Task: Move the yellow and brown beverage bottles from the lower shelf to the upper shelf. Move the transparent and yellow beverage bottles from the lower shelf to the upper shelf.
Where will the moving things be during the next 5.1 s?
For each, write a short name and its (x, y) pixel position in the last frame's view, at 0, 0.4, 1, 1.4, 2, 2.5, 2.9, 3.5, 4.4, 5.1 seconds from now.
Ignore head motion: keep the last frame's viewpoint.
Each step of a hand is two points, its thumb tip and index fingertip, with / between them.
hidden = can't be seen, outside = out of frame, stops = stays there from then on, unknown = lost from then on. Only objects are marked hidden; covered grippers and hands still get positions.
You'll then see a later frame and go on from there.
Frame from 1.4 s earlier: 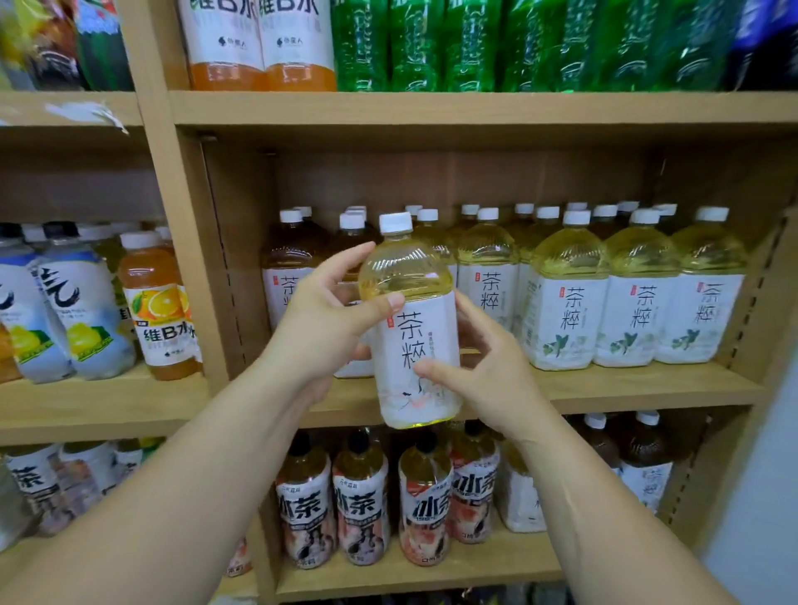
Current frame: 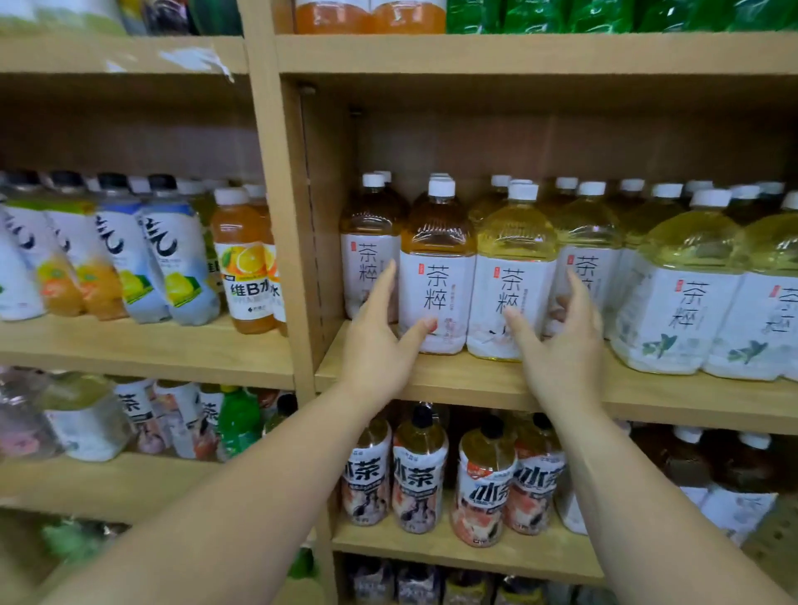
clear bottle with pink peach label: (17, 418) (17, 418) (17, 418) (17, 418) (39, 401) (43, 407) (21, 429) (55, 508) (338, 478) (369, 300)
yellow tea bottle with green leaf label: (85, 417) (85, 417) (85, 417) (85, 417) (75, 417) (69, 430) (80, 436) (107, 510) (497, 527) (595, 309)
left hand: (428, 316)/(390, 260) (192, 421)/(180, 411) (24, 433)/(8, 402) (58, 418)/(58, 400) (8, 413)/outside (27, 413)/(7, 395) (0, 435)/outside (33, 515)/(53, 456) (344, 486)/(345, 399) (391, 280)/(363, 208)
right hand: (512, 308)/(569, 269) (309, 421)/(330, 386) (54, 431)/(93, 407) (55, 409)/(93, 375) (45, 420)/(99, 375) (42, 434)/(81, 411) (60, 441)/(96, 415) (78, 511)/(146, 448) (493, 530)/(546, 443) (596, 281)/(647, 215)

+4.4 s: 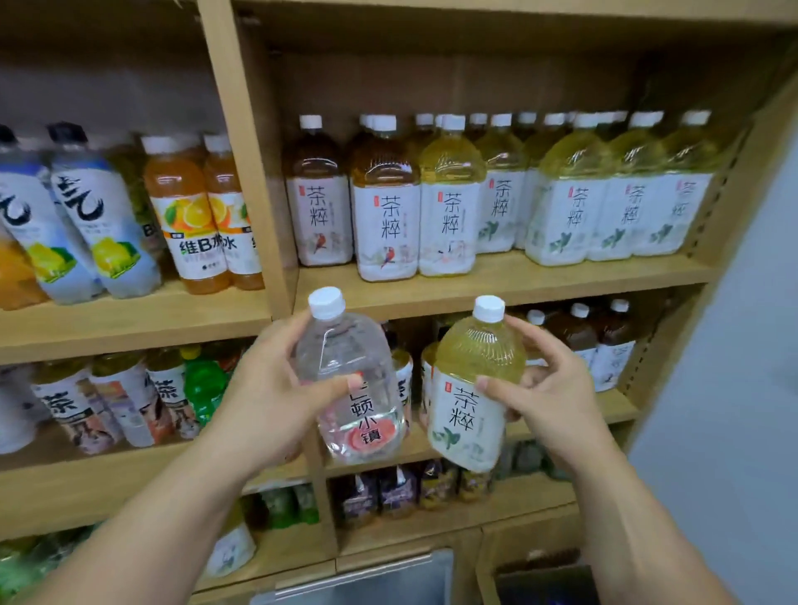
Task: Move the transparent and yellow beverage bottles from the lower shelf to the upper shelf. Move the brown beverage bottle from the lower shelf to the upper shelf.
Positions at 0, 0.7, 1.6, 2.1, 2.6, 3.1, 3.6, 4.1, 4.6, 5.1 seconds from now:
clear bottle with pink peach label: (349, 380) (340, 233) (355, 225) (323, 221) stops
yellow tea bottle with green leaf label: (475, 387) (520, 213) (512, 203) stops
black-capped iced tea bottle: (444, 385) (444, 385) (444, 385) (444, 385) (444, 385) (445, 382) (449, 381) (451, 407) (396, 453) (216, 502)
black-capped iced tea bottle: (482, 367) (482, 367) (482, 367) (482, 367) (482, 367) (482, 366) (489, 371) (490, 383) (469, 408) (331, 453)
left hand: (360, 381)/(344, 313) (360, 209)/(323, 144) (383, 273)/(319, 190) (342, 284)/(322, 220) (402, 385)/(384, 355) (460, 388)/(425, 362) (468, 386)/(425, 355) (471, 408)/(427, 363) (412, 450)/(368, 407) (232, 497)/(179, 460)
right hand: (475, 385)/(501, 317) (520, 189)/(548, 134) (503, 254)/(512, 198) (493, 267)/(508, 215) (500, 344)/(504, 338) (475, 357)/(487, 354) (479, 371)/(499, 338) (487, 402)/(491, 351) (463, 405)/(477, 351) (319, 461)/(325, 394)

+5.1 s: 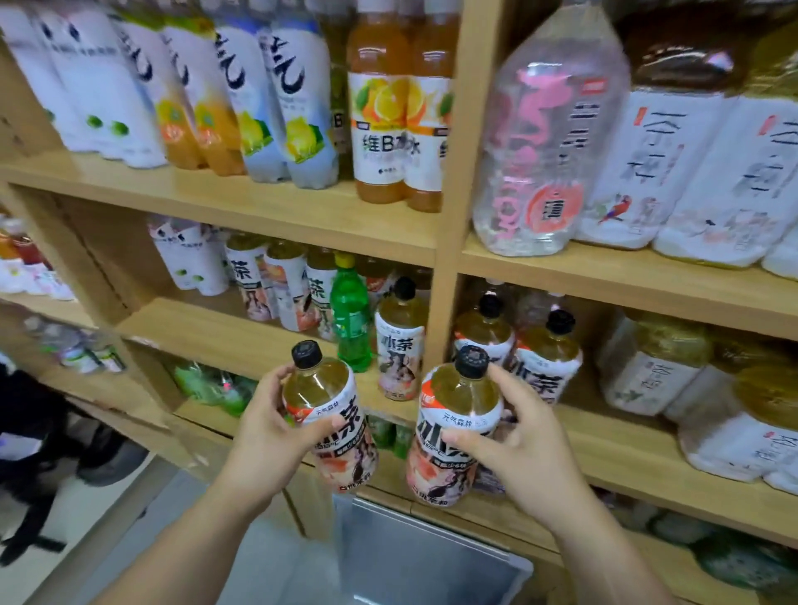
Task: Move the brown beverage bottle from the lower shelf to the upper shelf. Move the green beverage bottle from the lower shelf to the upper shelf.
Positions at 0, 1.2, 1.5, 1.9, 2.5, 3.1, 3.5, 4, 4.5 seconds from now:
black-capped iced tea bottle: (329, 418) (251, 315) (262, 312) (265, 302) stops
black-capped iced tea bottle: (453, 427) (309, 328) (322, 328) (327, 320) (306, 309) (305, 316) stops
green Sprite bottle with yellow cap: (352, 314) (352, 314) (352, 314) (352, 314) (345, 309) (343, 337) (459, 368) outside hidden
left hand: (344, 423)/(310, 363) (250, 344)/(240, 302) (256, 339)/(250, 303) (263, 328)/(256, 301) (284, 323)/(282, 286) (320, 362)/(328, 315) (443, 411)/(456, 344) outside unknown
right hand: (441, 436)/(468, 359) (268, 353)/(316, 322) (295, 350)/(319, 325) (308, 340)/(323, 329) (323, 309)/(337, 305) (328, 342)/(357, 301) (462, 377)/(482, 309) outside unknown

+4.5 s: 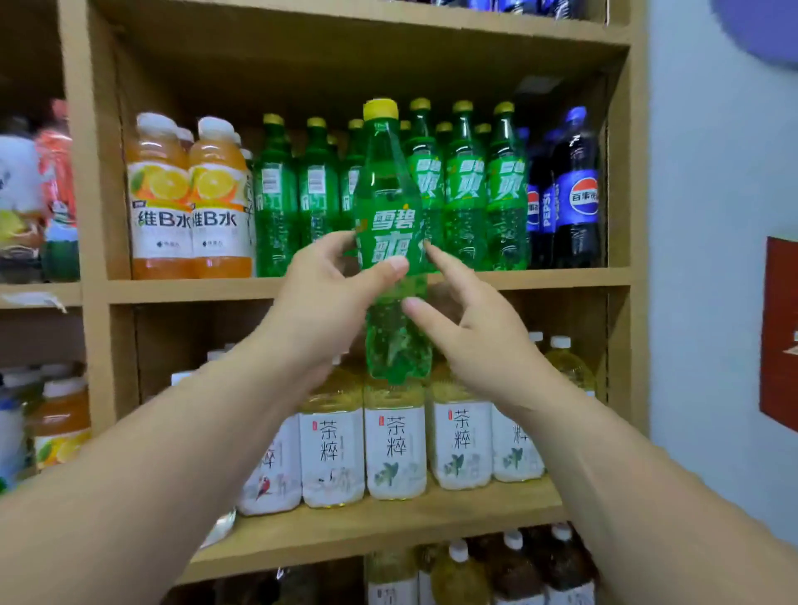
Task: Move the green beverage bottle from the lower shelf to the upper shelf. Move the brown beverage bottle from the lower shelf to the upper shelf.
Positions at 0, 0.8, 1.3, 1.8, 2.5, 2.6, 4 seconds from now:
green Sprite bottle with yellow cap: (390, 243) (375, 188) (378, 193) (375, 192) hidden hidden hidden
left hand: (404, 258)/(391, 238) (390, 201)/(351, 176) (390, 232)/(348, 190) (287, 305)/(278, 277) outside outside outside
right hand: (407, 297)/(427, 234) (432, 264)/(436, 233) (432, 264)/(438, 232) (430, 311)/(448, 266) outside outside outside

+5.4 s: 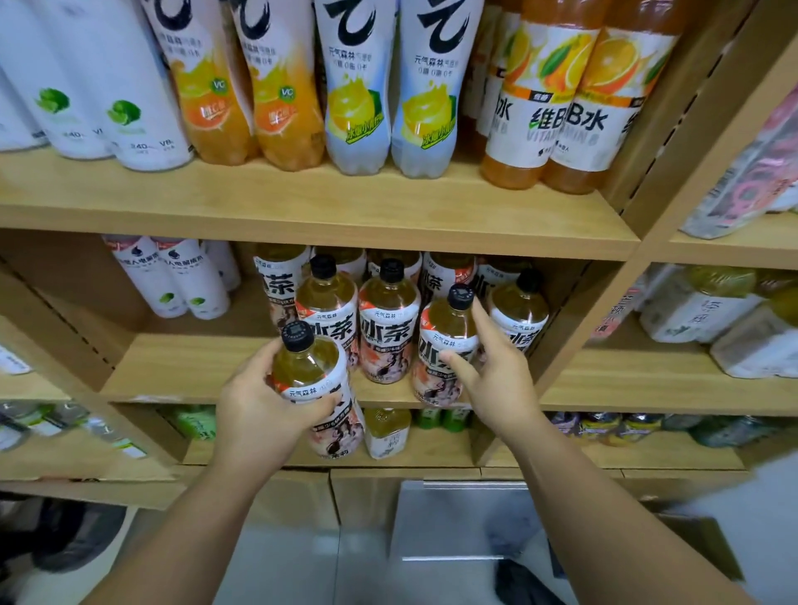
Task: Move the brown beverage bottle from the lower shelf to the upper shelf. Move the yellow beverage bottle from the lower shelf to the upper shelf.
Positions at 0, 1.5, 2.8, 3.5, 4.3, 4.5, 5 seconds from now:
black-capped iced tea bottle: (317, 389) (264, 377) (268, 312) (259, 314) stops
black-capped iced tea bottle: (446, 347) (449, 324) stops
yellow tea bottle with green leaf label: (387, 432) (387, 432) (387, 432) (387, 432) (396, 443) (414, 482) (505, 524)
left hand: (336, 404)/(304, 344) (289, 390)/(252, 330) (281, 338)/(242, 306) (372, 447)/(355, 416) (396, 453)/(386, 419) (412, 489)/(409, 452) (505, 528)/(495, 485)
right hand: (444, 352)/(479, 295) (436, 361)/(460, 347) (435, 348)/(464, 345) (406, 438)/(415, 422) (405, 446)/(406, 421) (432, 464)/(432, 442) (514, 513)/(516, 480)

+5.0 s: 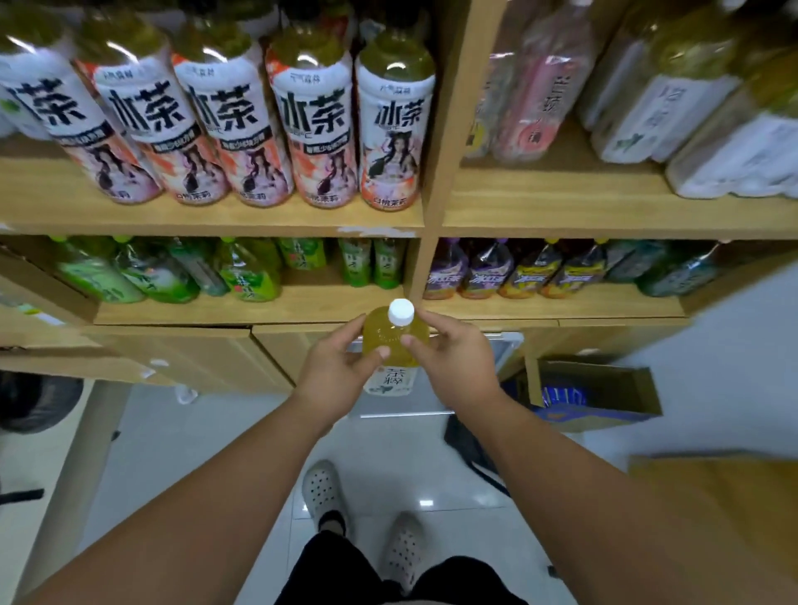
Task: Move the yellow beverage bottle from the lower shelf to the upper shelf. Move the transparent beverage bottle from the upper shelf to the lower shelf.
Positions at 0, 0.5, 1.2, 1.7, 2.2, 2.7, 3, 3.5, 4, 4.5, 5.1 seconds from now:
clear bottle with pink peach label: hidden outside outside outside outside outside outside outside outside outside (604, 180)
yellow tea bottle with green leaf label: (394, 349) (613, 260) (701, 139) (761, 118) (757, 100) (788, 87) outside stops
left hand: (389, 350)/(383, 310) (563, 286)/(548, 230) (650, 177)/(640, 123) (685, 166)/(658, 107) (699, 131)/(657, 114) (721, 129)/(685, 96) outside outside unknown
right hand: (402, 336)/(410, 307) (597, 236)/(617, 204) (685, 152)/(715, 118) (718, 152)/(743, 96) (757, 139)/outside (772, 122)/outside outside unknown

